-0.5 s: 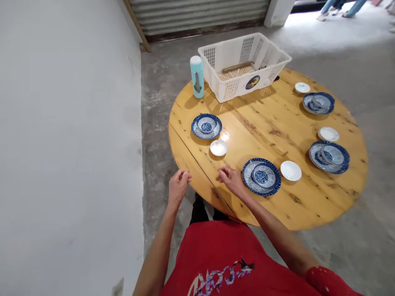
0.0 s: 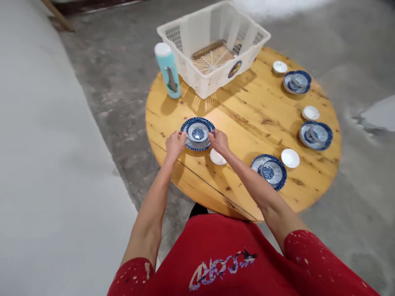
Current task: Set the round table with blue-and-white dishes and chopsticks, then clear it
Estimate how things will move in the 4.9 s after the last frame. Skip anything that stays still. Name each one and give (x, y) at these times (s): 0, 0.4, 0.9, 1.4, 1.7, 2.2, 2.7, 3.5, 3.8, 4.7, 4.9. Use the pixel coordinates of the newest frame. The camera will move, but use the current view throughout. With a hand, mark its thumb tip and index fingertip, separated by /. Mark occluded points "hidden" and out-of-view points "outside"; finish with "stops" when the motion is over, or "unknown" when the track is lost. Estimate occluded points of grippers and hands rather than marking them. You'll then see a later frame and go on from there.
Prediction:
blue-and-white bowl: (197, 132) (205, 131) (272, 165) (273, 168) (271, 168) (271, 168) (301, 185) (374, 193) (365, 154) (318, 130) (316, 130)
right hand: (209, 134)/(210, 136) (221, 135)/(220, 138) (287, 167)/(281, 168) (287, 171)/(284, 163) (284, 170)/(282, 162) (282, 172)/(277, 171) (316, 191)/(308, 188) (392, 198)/(378, 198) (384, 156)/(374, 158) (330, 127)/(320, 120) (327, 127)/(317, 120)

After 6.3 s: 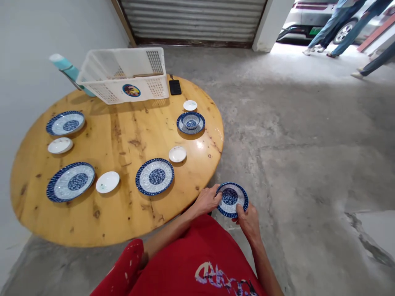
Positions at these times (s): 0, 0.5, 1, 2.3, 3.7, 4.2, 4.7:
blue-and-white bowl: (231, 198) (243, 174) (222, 133) (188, 117) (197, 113) (219, 114) (225, 100)
left hand: (221, 192)/(222, 192) (234, 168)/(234, 169) (214, 133)/(214, 134) (184, 120)/(181, 123) (194, 112)/(193, 118) (215, 113)/(208, 117) unknown
right hand: (237, 204)/(235, 204) (248, 176)/(248, 179) (229, 131)/(227, 135) (194, 113)/(189, 110) (204, 108)/(196, 110) (225, 110)/(217, 111) (231, 97)/(223, 98)

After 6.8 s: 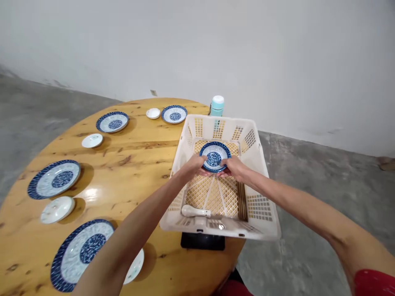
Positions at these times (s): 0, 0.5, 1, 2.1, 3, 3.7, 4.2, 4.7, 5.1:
blue-and-white bowl: (214, 156) (207, 141) (205, 138) (202, 136) (206, 140) stops
left hand: (208, 160)/(210, 162) (203, 143)/(203, 146) (203, 140)/(203, 143) (205, 139)/(203, 145) outside outside outside outside outside
right hand: (219, 166)/(217, 164) (210, 147)/(209, 145) (209, 144)/(208, 143) unknown

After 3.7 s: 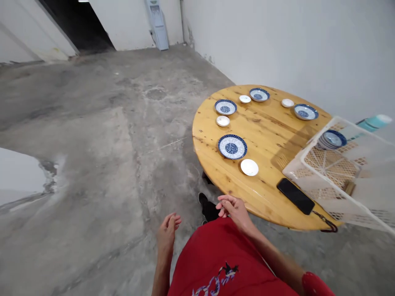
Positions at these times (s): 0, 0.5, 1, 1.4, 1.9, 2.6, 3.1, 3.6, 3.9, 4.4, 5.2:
blue-and-white plate: (305, 112) (305, 112) (305, 112) (305, 112) (305, 112) (305, 112) (305, 112) (305, 112) (305, 112) (303, 112) (265, 86)
left hand: (175, 213)/(176, 214) (146, 159)/(148, 164) (122, 128)/(123, 132) (154, 90)/(156, 95) (178, 77)/(178, 83) (214, 62)/(213, 68) (239, 65)/(238, 72) (268, 71)/(266, 75) (292, 85)/(289, 87) (302, 103)/(300, 103) (273, 81)/(271, 81)
right hand: (220, 199)/(218, 200) (180, 148)/(179, 151) (164, 116)/(164, 118) (169, 101)/(170, 103) (194, 79)/(194, 79) (217, 73)/(217, 73) (231, 80)/(231, 81) (249, 80)/(247, 84) (254, 83)/(250, 86) (255, 86)/(251, 88) (256, 80)/(254, 85)

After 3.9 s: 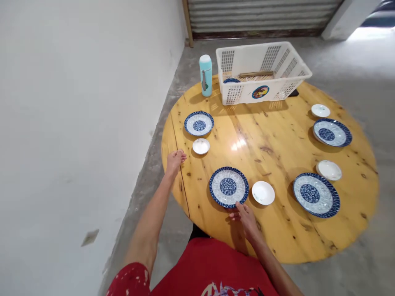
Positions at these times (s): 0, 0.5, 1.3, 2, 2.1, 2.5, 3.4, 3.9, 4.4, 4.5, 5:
blue-and-white plate: (199, 124) (199, 123) (225, 179) (227, 185) (227, 184) (227, 184) (320, 197) (310, 193) (308, 191) (307, 191) (312, 200)
left hand: (182, 150)/(184, 153) (189, 129)/(190, 131) (209, 175)/(205, 180) (213, 177)/(205, 181) (213, 177)/(205, 180) (215, 175)/(211, 177) (305, 191)/(298, 197) (301, 190)/(294, 195) (301, 188)/(289, 188) (302, 187)/(290, 187) (302, 193)/(298, 194)
right hand: (235, 202)/(235, 208) (234, 197)/(233, 203) (248, 193)/(242, 194) (242, 198)/(244, 202) (243, 198)/(245, 202) (241, 198)/(242, 200) (354, 215)/(350, 221) (340, 205)/(339, 209) (337, 201)/(336, 205) (336, 200)/(334, 204) (342, 212)/(337, 220)

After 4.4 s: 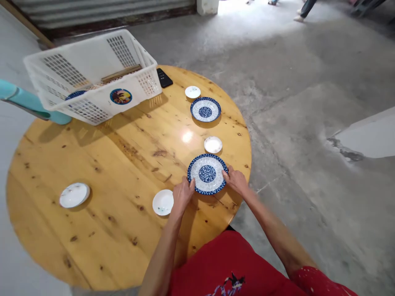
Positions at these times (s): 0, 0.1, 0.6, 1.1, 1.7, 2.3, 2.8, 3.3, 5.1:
blue-and-white plate: (207, 173) (207, 173) (208, 183) (240, 212) (318, 185) (291, 131) (234, 103) (208, 103) (215, 104)
left hand: (193, 180)/(189, 183) (194, 178)/(190, 181) (193, 185)/(195, 185) (223, 209)/(224, 213) (301, 184)/(297, 187) (277, 134)/(275, 139) (226, 110)/(228, 116) (206, 111)/(209, 115) unknown
right hand: (223, 172)/(228, 172) (223, 171)/(227, 172) (223, 182)/(225, 189) (258, 217)/(256, 221) (338, 190)/(335, 196) (305, 130)/(304, 137) (244, 96)/(249, 101) (213, 94)/(217, 96) (215, 95)/(216, 97)

